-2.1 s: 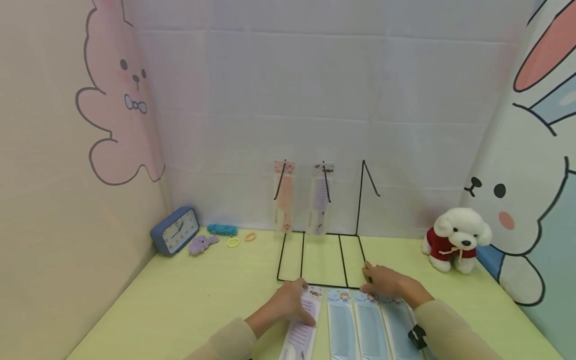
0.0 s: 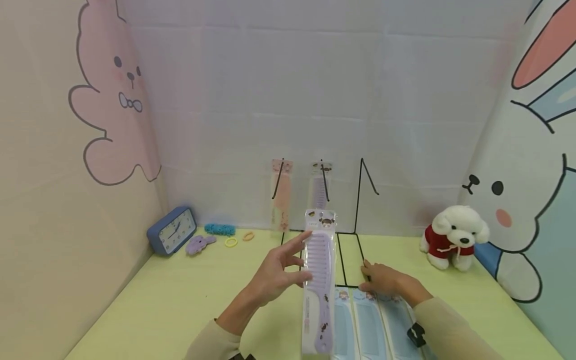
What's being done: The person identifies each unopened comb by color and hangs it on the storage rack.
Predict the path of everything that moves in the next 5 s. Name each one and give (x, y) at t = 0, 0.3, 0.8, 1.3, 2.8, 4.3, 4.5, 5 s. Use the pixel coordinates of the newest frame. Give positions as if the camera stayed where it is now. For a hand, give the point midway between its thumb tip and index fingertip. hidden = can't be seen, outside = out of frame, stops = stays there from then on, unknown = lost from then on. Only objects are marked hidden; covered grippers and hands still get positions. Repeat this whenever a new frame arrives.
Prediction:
packaged purple comb: (319, 283) (321, 272) (326, 266) (325, 257) (323, 212) (317, 201) stops
left hand: (311, 254) (314, 249) (318, 242) (318, 234) (316, 194) (300, 217) (292, 238) (285, 260)

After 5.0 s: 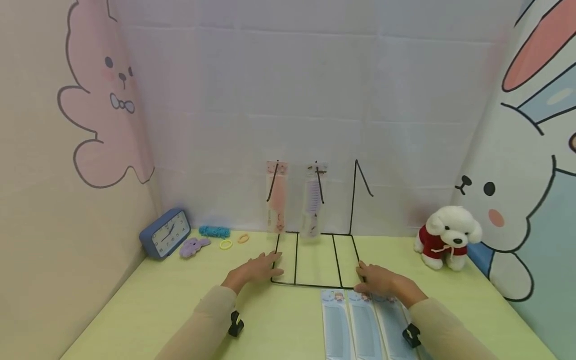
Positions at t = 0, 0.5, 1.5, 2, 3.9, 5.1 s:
left hand: (281, 262) (282, 268) (289, 276) stops

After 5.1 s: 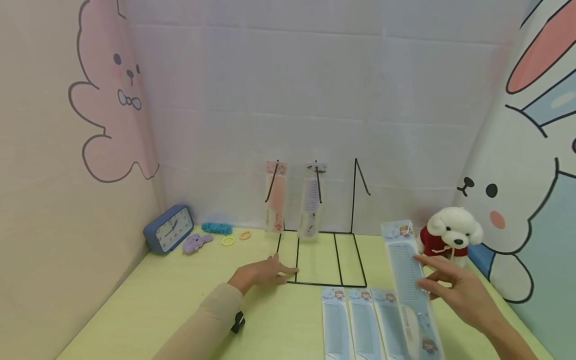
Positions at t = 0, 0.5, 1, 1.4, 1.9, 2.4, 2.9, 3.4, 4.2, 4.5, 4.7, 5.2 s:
packaged blue comb: (411, 290) (390, 266) (376, 256) (371, 256) (364, 242) (357, 223) (352, 210) (350, 200) stops
right hand: (415, 268) (399, 253) (386, 243) (380, 240) (373, 227) (364, 212) (361, 200) (358, 194) (365, 200) (370, 217) (372, 241) (385, 300)

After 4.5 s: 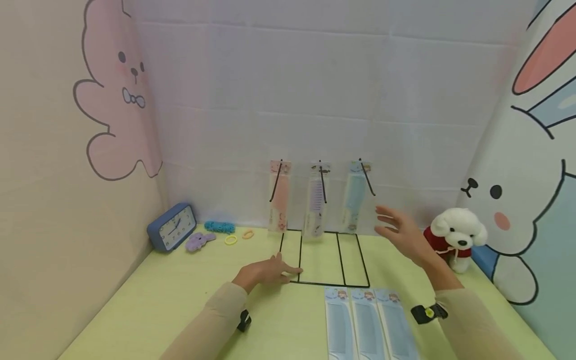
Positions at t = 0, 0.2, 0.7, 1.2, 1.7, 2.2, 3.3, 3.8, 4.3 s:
packaged blue comb: (396, 327) (396, 327) (396, 327) (397, 328) (397, 327) (404, 326) (397, 295) (388, 277) (379, 264)
right hand: (374, 218) (377, 242) (389, 300) (394, 328) (399, 332) (407, 327) (395, 281) (389, 268) (380, 254)

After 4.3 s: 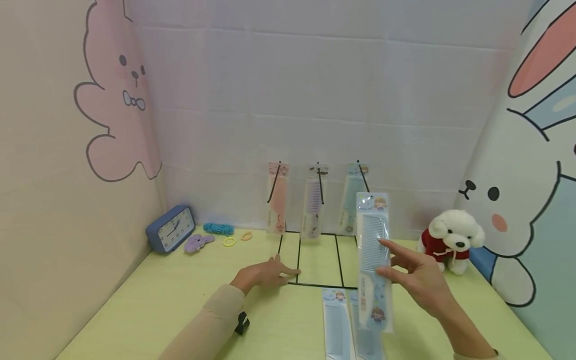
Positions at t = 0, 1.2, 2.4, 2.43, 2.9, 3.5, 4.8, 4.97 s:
packaged blue comb: (373, 262) (367, 245) (357, 213) (357, 213) (356, 208) (355, 205) (352, 201) (352, 201)
right hand: (378, 255) (372, 240) (362, 212) (362, 212) (362, 209) (361, 210) (364, 284) (369, 307)

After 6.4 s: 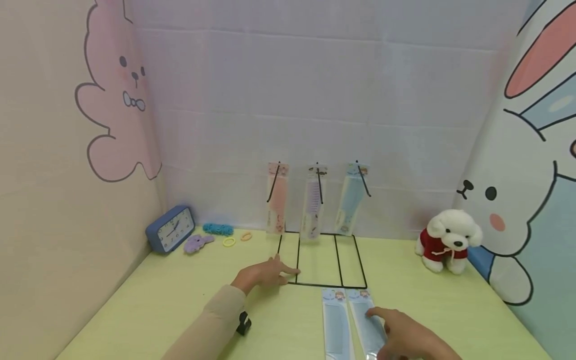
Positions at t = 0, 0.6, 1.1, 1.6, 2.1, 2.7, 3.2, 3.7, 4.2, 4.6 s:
packaged blue comb: (369, 327) (385, 328) (397, 319) (385, 289) (382, 275) (371, 256) (371, 256) (367, 245) (360, 230) (355, 219)
right hand: (368, 337) (381, 318) (393, 309) (388, 278) (389, 270) (378, 253) (377, 252) (372, 243) (366, 230) (360, 221)

